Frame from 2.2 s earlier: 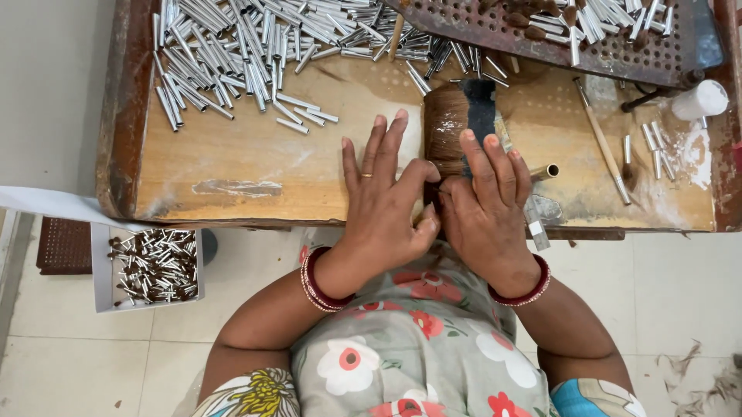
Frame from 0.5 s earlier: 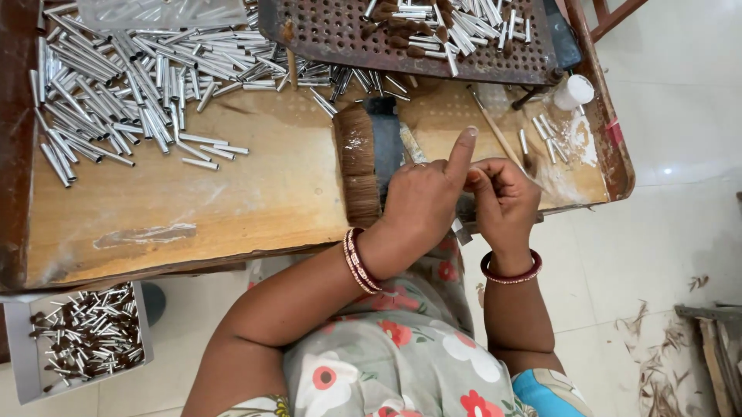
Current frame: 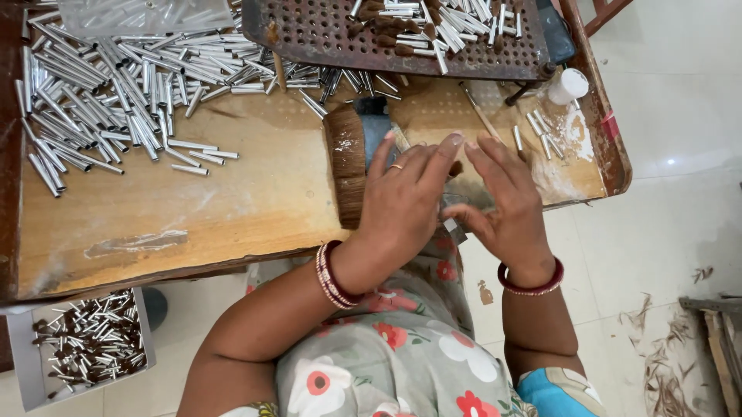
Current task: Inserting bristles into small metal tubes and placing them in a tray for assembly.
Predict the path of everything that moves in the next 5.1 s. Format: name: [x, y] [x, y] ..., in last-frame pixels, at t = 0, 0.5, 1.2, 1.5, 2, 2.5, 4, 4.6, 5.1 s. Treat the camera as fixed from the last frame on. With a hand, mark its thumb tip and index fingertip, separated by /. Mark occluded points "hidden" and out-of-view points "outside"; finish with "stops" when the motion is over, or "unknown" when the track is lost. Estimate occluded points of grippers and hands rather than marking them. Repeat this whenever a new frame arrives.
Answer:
tuft of brown bristles: [456, 169] hidden hidden hidden [466, 176] [454, 221] [448, 232] [445, 240] [446, 241]
left hand: [434, 188]/[450, 131] [333, 179]/[327, 191] [321, 182]/[317, 184] [323, 183]/[317, 184] [366, 194]/[358, 180] [441, 220]/[438, 224] [408, 241]/[419, 222] [415, 244]/[421, 229] [409, 244]/[412, 233]
right hand: [443, 199]/[462, 153] [440, 177]/[454, 163] [440, 176]/[459, 171] [443, 177]/[461, 166] [473, 172]/[475, 173] [480, 223]/[468, 216] [469, 231]/[457, 219] [448, 240]/[453, 231] [451, 270]/[459, 227]

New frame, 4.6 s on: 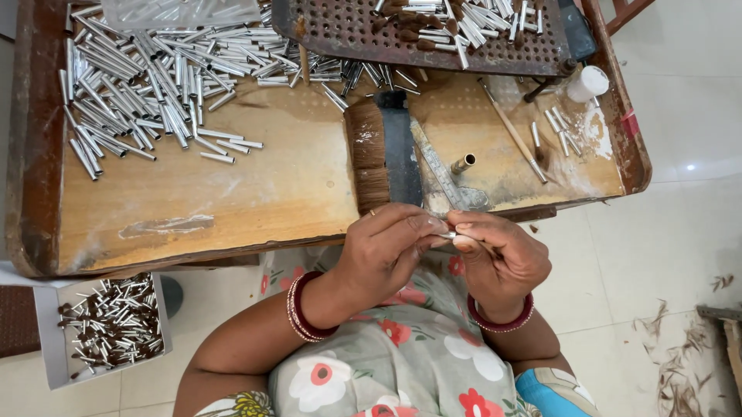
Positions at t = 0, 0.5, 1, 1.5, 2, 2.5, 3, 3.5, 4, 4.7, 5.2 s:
wooden rod with metal tips: [515, 133] [515, 133] [515, 133] [517, 134] [437, 231] [434, 229] [504, 140] stops
tuft of brown bristles: [460, 235] [461, 235] hidden hidden hidden hidden [424, 240] [430, 240] [435, 240] [477, 230] [476, 233]
small silver metal tube: [444, 235] [434, 235] [440, 238] [380, 203] [366, 183] [376, 192] [435, 246] [439, 254] [439, 250] [485, 245] [484, 246]
left hand: [430, 238]/[437, 223] [425, 237]/[429, 226] [429, 244]/[434, 229] [400, 217]/[398, 210] [372, 194]/[377, 186] [381, 200]/[381, 200] [437, 255]/[440, 240] [415, 231]/[419, 234] [437, 254]/[433, 248] [457, 281]/[445, 264] [448, 270]/[429, 263]
right hand: [463, 235]/[468, 227] [465, 264]/[474, 222] [460, 296]/[468, 220] [504, 150]/[519, 139] [464, 236]/[477, 231] [461, 230]/[472, 225] [440, 256]/[445, 233] [441, 265]/[450, 250] [437, 257]/[445, 251] [495, 251]/[497, 244] [495, 255]/[492, 246]

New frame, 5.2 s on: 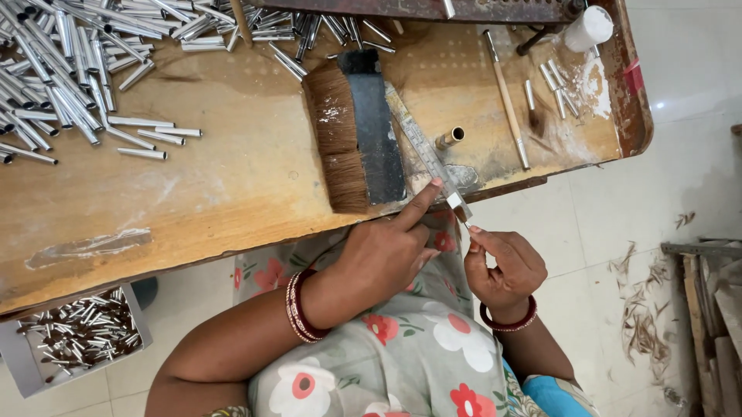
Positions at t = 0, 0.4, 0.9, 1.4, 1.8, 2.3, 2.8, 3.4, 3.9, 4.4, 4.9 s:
brass cylinder mould: [450, 138] [450, 138] [450, 138] [450, 138] [450, 138] [450, 138] [450, 138] hidden hidden [466, 148] [461, 143]
small silver metal tube: [470, 228] [474, 74] hidden hidden hidden hidden hidden hidden hidden hidden hidden
tuft of brown bristles: hidden hidden hidden hidden hidden [402, 218] [419, 229] [470, 137] hidden hidden hidden
left hand: [430, 256]/[410, 249] [347, 201]/[336, 188] [365, 221]/[333, 144] [281, 211]/[220, 166] [339, 208]/[328, 182] [359, 227]/[343, 207] [413, 236]/[405, 237] [443, 146]/[466, 70] [437, 161]/[458, 73] [338, 176]/[328, 176] [318, 168]/[302, 164]
right hand: [481, 237]/[478, 229] [492, 87]/[496, 67] [391, 206]/[396, 188] [347, 212]/[349, 200] [351, 191]/[356, 182] [410, 217]/[424, 197] [416, 237]/[424, 211] [480, 121]/[479, 123] [446, 173]/[466, 124] [442, 154]/[455, 133] [438, 149]/[460, 143]

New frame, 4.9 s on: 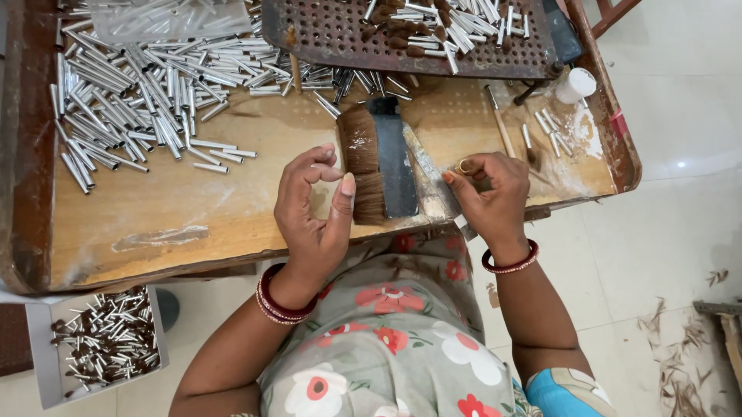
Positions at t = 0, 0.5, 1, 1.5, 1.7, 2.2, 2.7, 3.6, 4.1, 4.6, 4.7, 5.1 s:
tuft of brown bristles: hidden [461, 164] [473, 199] [463, 218] [464, 223] [460, 216] [440, 212] [445, 233] [444, 235] hidden hidden hidden
small silver metal tube: hidden hidden hidden hidden hidden hidden [417, 213] [432, 233] [424, 236] [434, 240] [419, 231] [376, 195]
left hand: [348, 177]/[335, 174] [352, 182]/[339, 177] [429, 198]/[420, 173] [445, 211]/[441, 217] [441, 212]/[437, 219] [222, 112]/[222, 98] [387, 211]/[395, 189] [416, 239]/[424, 222] [417, 238]/[416, 226] [419, 245]/[424, 230] [421, 243]/[423, 227] [385, 207]/[385, 197]
right hand: [445, 175]/[464, 171] [457, 161]/[469, 153] [496, 193]/[489, 189] [481, 231]/[473, 204] [441, 228]/[452, 211] [475, 217]/[480, 205] [463, 219]/[465, 210] [438, 238]/[449, 223] [442, 239]/[451, 216] [445, 286]/[451, 222] [443, 256]/[450, 225] [508, 148]/[525, 135]

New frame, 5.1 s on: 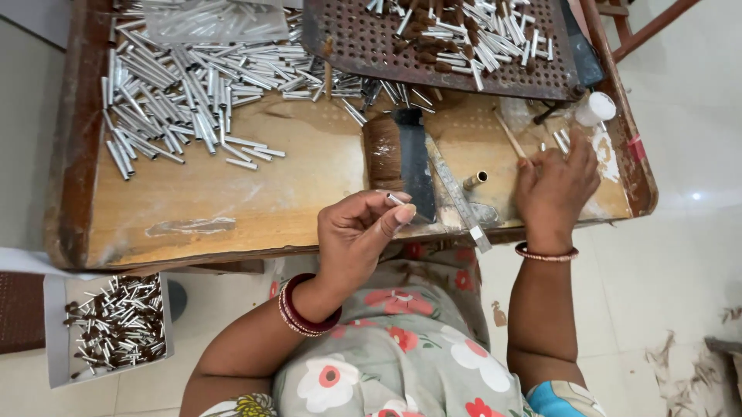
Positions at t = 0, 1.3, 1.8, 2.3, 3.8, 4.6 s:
tuft of brown bristles: hidden [432, 238] [438, 236] [444, 235] [481, 248] [476, 241]
small silver metal tube: [395, 200] [441, 244] [447, 256] [448, 249] [489, 262] [475, 255]
left hand: [404, 212]/[403, 203] [443, 249]/[437, 237] [429, 237]/[432, 237] [438, 250]/[439, 247] [450, 296]/[439, 278] [473, 264]/[470, 267]
right hand: [520, 164]/[537, 152] [449, 257]/[453, 233] [450, 269]/[455, 254] [448, 267]/[455, 258] [499, 271]/[497, 264] [475, 279]/[484, 278]

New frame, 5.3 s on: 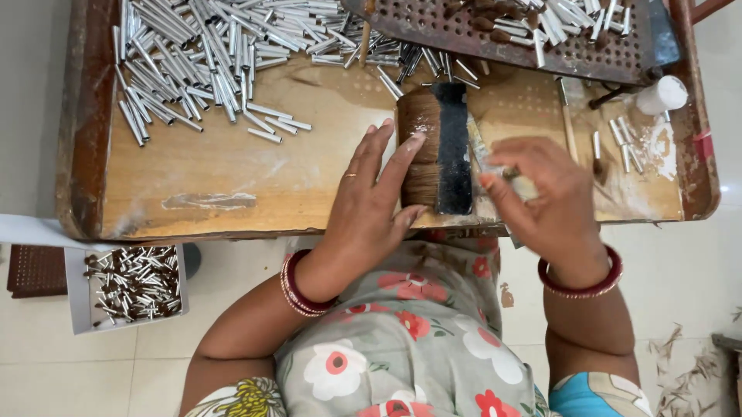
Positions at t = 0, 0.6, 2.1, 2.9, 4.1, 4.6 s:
brass cylinder mould: [510, 173] [510, 173] [510, 173] hidden [530, 172] [525, 167]
left hand: [423, 216]/[418, 138] [393, 202]/[385, 161] [489, 184]/[480, 174] [501, 184]/[539, 118] [416, 166]/[401, 167] [414, 165]/[402, 161]
right hand: [490, 160]/[499, 149] [415, 208]/[417, 202] [546, 185]/[544, 182] [514, 194]/[535, 156] [505, 175]/[529, 170] [504, 172]/[525, 170]

